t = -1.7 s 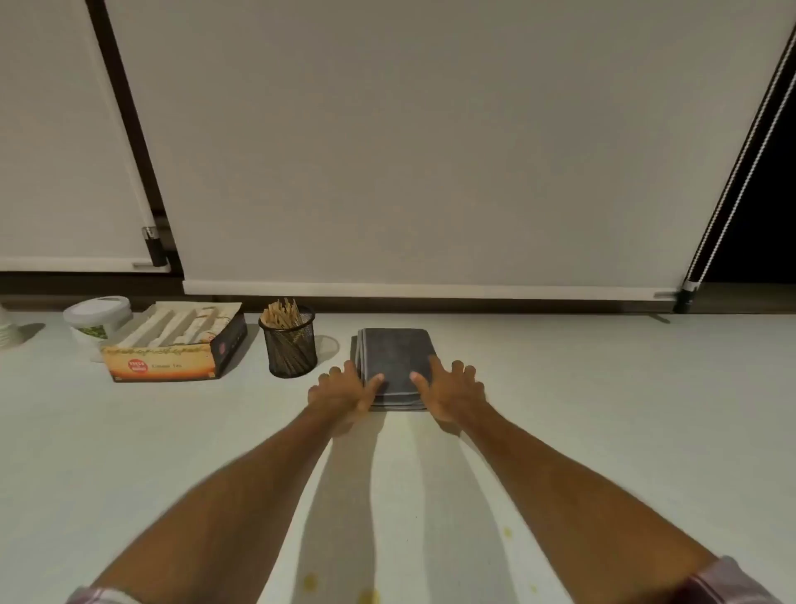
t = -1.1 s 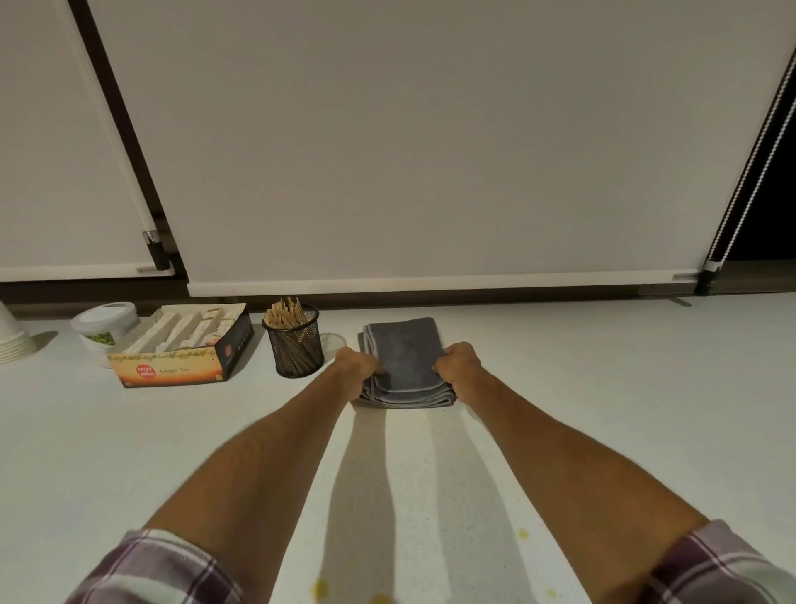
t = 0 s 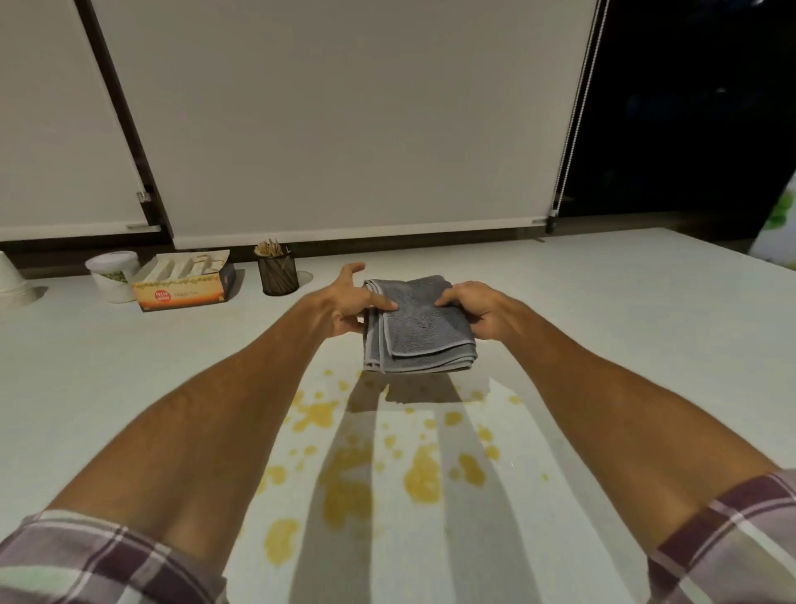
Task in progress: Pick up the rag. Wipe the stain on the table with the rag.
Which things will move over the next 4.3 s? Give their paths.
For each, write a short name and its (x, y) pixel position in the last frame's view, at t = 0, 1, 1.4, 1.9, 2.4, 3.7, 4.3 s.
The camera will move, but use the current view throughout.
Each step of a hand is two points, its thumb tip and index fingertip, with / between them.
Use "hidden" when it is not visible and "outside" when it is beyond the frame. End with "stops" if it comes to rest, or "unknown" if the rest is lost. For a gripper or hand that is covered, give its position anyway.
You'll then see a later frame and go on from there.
folded gray rag: (419, 324) (511, 418) (509, 420) (507, 419) (493, 403) (417, 350) (354, 362)
left hand: (398, 315)/(377, 275) (464, 406)/(424, 363) (280, 417)/(251, 385) (201, 451)/(192, 417) stops
right hand: (439, 312)/(436, 310) (511, 374)/(529, 365) (443, 384)/(457, 373) (449, 418)/(461, 376) (440, 393)/(452, 359) (376, 349)/(389, 325) (323, 362)/(338, 334)

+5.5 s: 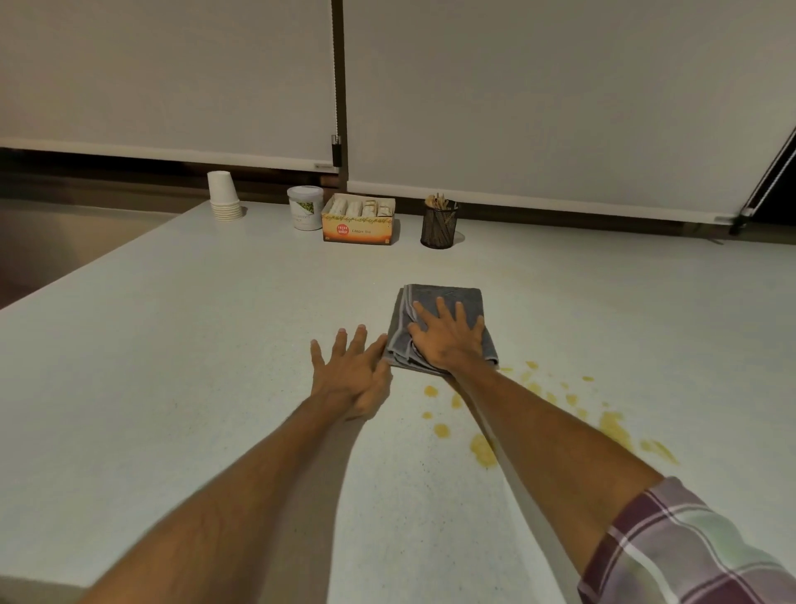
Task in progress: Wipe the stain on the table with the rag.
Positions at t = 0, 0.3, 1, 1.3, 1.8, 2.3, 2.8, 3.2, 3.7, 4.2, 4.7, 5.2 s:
folded gray rag: (442, 328) (440, 353) (431, 405) (454, 438) (480, 484) (514, 501) (643, 495) (680, 501) (663, 456) (630, 405) (599, 363) (588, 369)
left hand: (387, 356)/(382, 329) (366, 381)/(368, 349) (348, 392)/(346, 361) (362, 416)/(356, 380) (367, 425)/(362, 388) (406, 435)/(394, 396) (411, 439)/(397, 400) (413, 442)/(397, 401) (420, 423)/(399, 382) (414, 386)/(402, 353) (418, 373)/(405, 340) (417, 374)/(403, 340)
right hand: (408, 323)/(418, 301) (403, 352)/(413, 323) (392, 402)/(399, 361) (409, 434)/(417, 385) (428, 491)/(430, 425) (480, 501)/(472, 438) (610, 476)/(603, 425) (659, 485)/(644, 436) (629, 437)/(628, 398) (584, 396)/(595, 362) (558, 350)/(567, 326) (571, 355)/(574, 332)

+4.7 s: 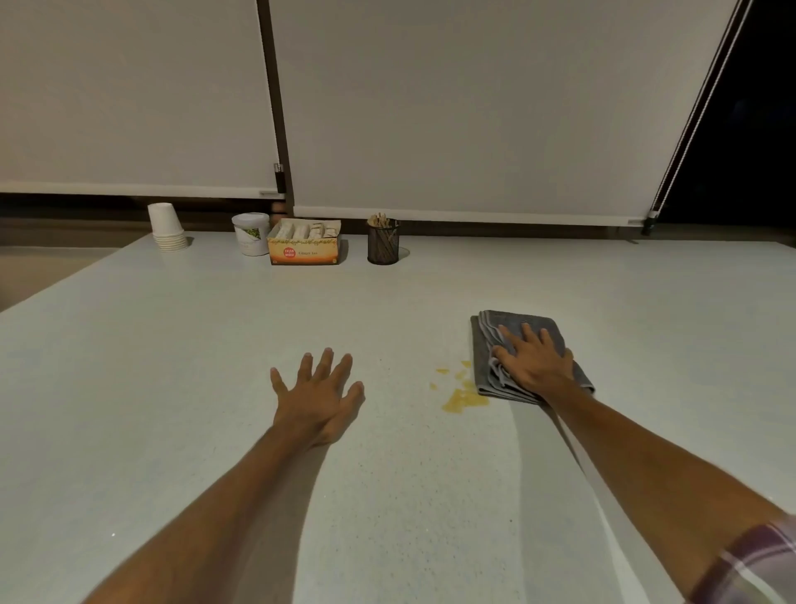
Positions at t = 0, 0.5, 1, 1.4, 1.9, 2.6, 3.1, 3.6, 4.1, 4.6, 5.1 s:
folded gray rag: (526, 356) (517, 362) (453, 350) (480, 380) (439, 367) (573, 393) (568, 366) (519, 324) (417, 325) (396, 358) (396, 404)
left hand: (358, 382)/(347, 352) (357, 383)/(345, 352) (358, 379)/(345, 352) (355, 382)/(344, 355) (355, 381)/(344, 355) (360, 383)/(347, 354) (354, 359)/(344, 337) (357, 355)/(346, 328) (355, 354)/(343, 330) (338, 372)/(336, 346) (333, 407)/(332, 370)
right hand: (489, 348)/(498, 325) (500, 351)/(503, 330) (427, 345)/(431, 324) (472, 366)/(470, 343) (392, 370)/(415, 335) (534, 388)/(555, 357) (528, 354)/(552, 332) (478, 317)/(500, 299) (378, 322)/(399, 300) (359, 358)/(376, 328) (354, 405)/(374, 364)

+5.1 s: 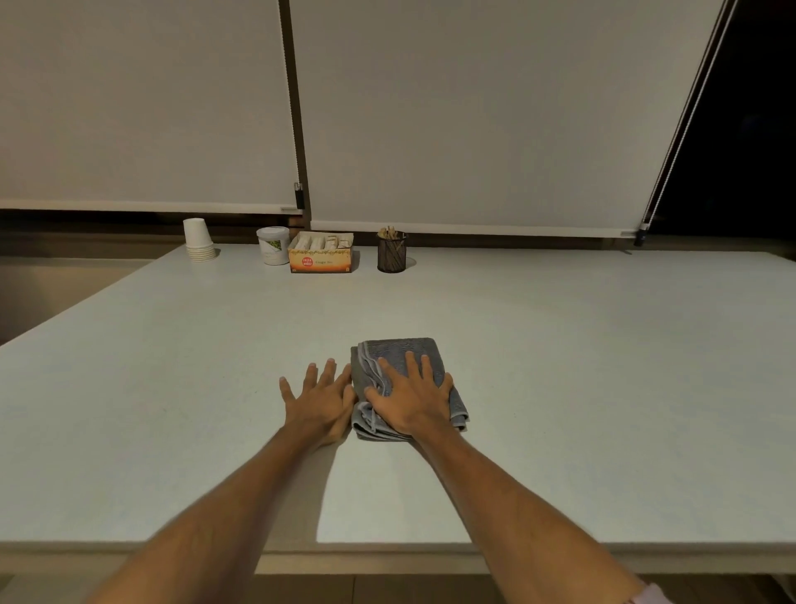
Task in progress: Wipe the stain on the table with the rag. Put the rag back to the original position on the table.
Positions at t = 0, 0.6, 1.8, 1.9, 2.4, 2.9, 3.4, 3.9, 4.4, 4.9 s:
folded gray rag: (403, 387) (433, 433) (519, 369) (515, 364) (477, 347) (477, 348) (477, 354) (473, 350) (465, 264) (459, 275)
left hand: (349, 389)/(348, 359) (366, 408)/(362, 379) (404, 368)/(390, 345) (404, 366)/(388, 343) (405, 366)/(389, 343) (424, 341)/(413, 333) (452, 333)/(439, 336) (455, 328)/(444, 330) (444, 251)/(441, 248) (435, 261)/(430, 259)
right hand: (367, 387)/(384, 354) (394, 439)/(405, 394) (487, 362)/(502, 339) (483, 355)/(498, 333) (430, 347)/(457, 319) (455, 328)/(458, 331) (489, 334)/(509, 336) (491, 332)/(496, 335) (480, 251)/(490, 252) (474, 261)/(481, 258)

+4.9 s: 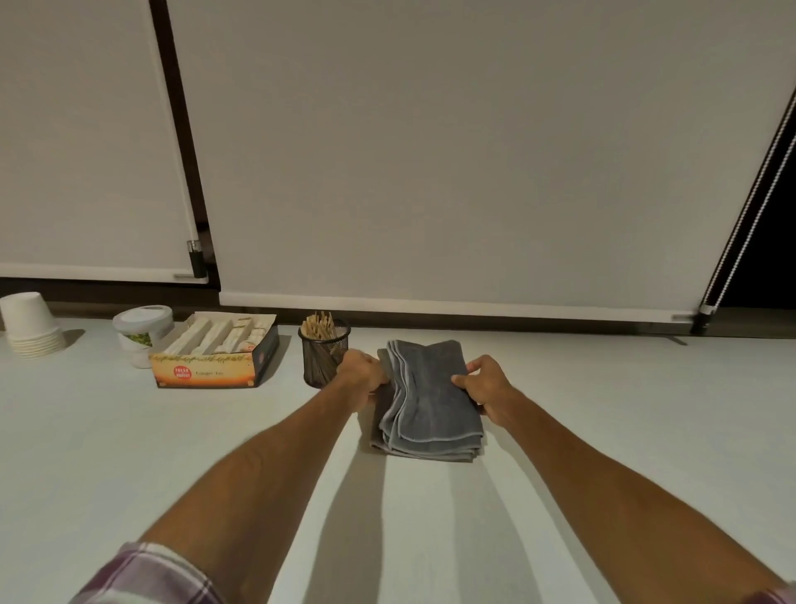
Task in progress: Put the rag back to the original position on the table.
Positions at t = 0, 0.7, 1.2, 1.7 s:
folded gray rag: (428, 397) (431, 385) stops
left hand: (387, 379)/(382, 370) (415, 389)/(388, 382) (403, 398)/(384, 398) (401, 391)/(394, 388)
right hand: (453, 377)/(465, 371) (453, 382)/(467, 368) (416, 392)/(423, 382) (419, 398)/(418, 375)

